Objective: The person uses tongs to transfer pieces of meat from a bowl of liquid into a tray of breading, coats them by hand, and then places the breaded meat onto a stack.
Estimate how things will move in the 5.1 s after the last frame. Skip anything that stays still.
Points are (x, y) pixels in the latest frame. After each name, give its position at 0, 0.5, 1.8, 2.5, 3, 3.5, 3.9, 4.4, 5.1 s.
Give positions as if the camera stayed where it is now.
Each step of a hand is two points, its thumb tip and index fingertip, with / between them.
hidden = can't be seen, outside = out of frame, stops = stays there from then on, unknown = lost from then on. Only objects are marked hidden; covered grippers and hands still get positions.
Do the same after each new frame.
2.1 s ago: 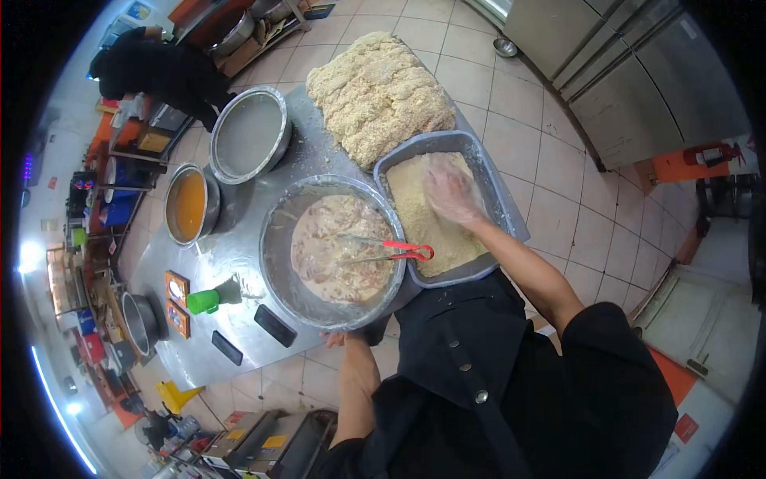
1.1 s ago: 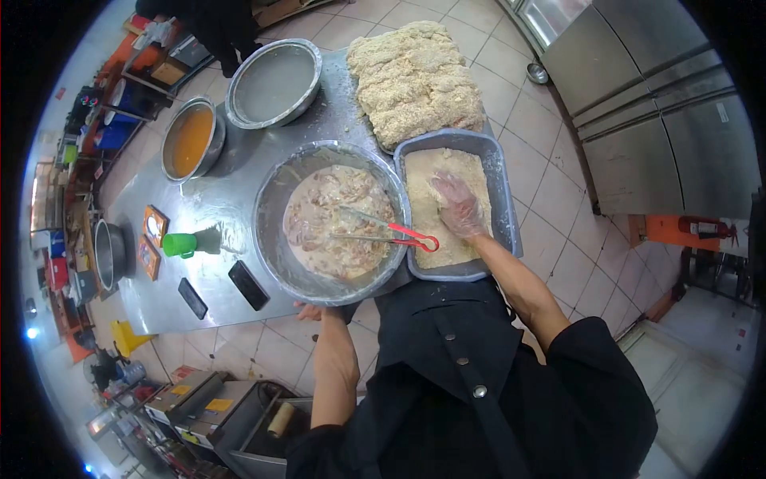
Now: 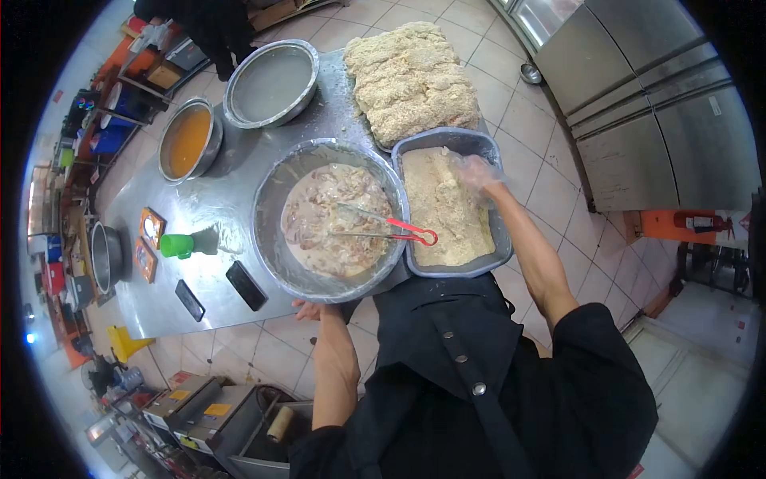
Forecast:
red-handled metal tongs: (388, 228) (388, 228) (388, 228) (388, 228) (388, 228) (388, 228) (388, 228) (366, 215) (361, 190)
piece of meat: (452, 192) (457, 196) (464, 160) (403, 28) (420, 38) (415, 31) (415, 31) hidden hidden
right hand: (456, 162)/(462, 163) (455, 199)/(470, 166) (462, 152)/(454, 141) (405, 12)/(410, 9) (442, 41)/(446, 37) (410, 39)/(406, 28) (387, 166)/(399, 156) (391, 219)/(389, 210) (386, 161)/(396, 159)

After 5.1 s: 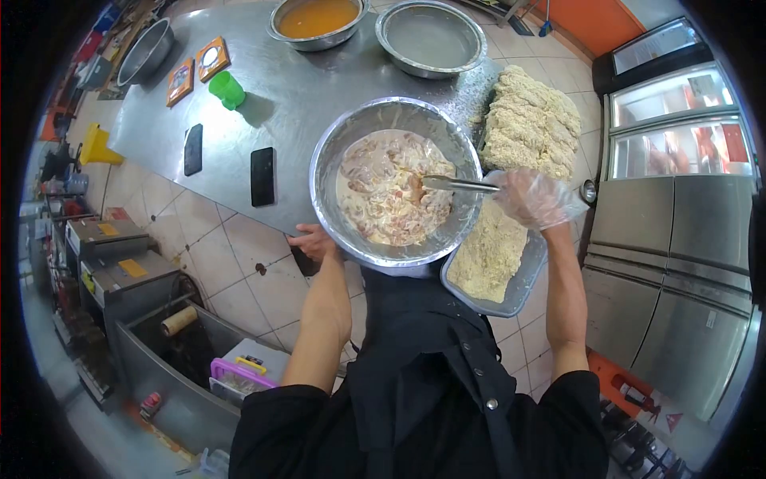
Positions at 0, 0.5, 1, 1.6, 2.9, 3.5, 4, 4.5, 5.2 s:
red-handled metal tongs: (461, 184) (443, 199) (495, 177) (425, 181) (490, 172) (601, 258) (460, 221) (423, 210) (423, 210)
piece of meat: hidden hidden (427, 171) (371, 168) (417, 160) (553, 220) (516, 228) stops
right hand: (505, 182)/(509, 186) (466, 214)/(477, 205) (531, 195)/(533, 185) (448, 185)/(450, 179) (527, 190)/(521, 169) (617, 298)/(619, 279) (493, 250)/(509, 225) (509, 257)/(509, 261) (517, 248)/(507, 240)

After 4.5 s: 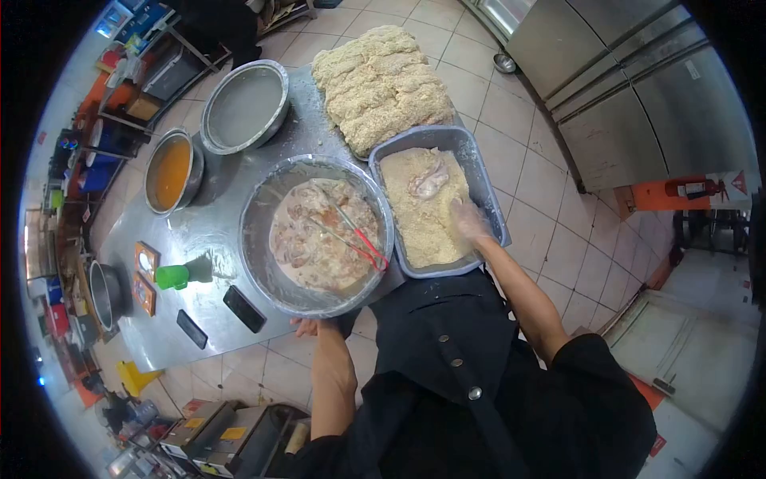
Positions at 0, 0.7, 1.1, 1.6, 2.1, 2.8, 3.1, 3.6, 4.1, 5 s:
piece of meat: (429, 182) (429, 182) (428, 174) (421, 171) (426, 170) (426, 188) (426, 201) (426, 184) (432, 192) (391, 95)
right hand: (454, 201)/(463, 201) (452, 190)/(440, 190) (410, 175)/(412, 161) (400, 160)/(421, 167) (430, 177)/(435, 161) (417, 189)/(430, 169) (424, 224)/(420, 194) (425, 195)/(425, 182) (434, 195)/(427, 174) (403, 90)/(403, 72)

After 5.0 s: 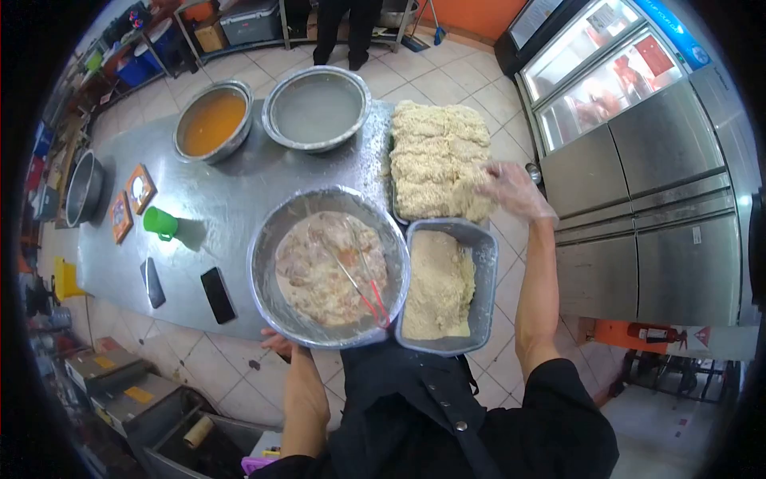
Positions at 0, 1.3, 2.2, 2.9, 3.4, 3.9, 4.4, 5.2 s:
red-handled metal tongs: (363, 283) (363, 283) (351, 277) (355, 227) (365, 223) (354, 247) (347, 218) (323, 206)
piece of meat: (473, 192) (410, 123) hidden hidden hidden hidden hidden hidden
right hand: (478, 189)/(482, 171) (392, 103)/(397, 95) (347, 296)/(351, 271) (372, 228)/(365, 216) (394, 239)/(385, 229) (365, 244)/(352, 229) (371, 216)/(369, 213) (322, 185)/(329, 183)

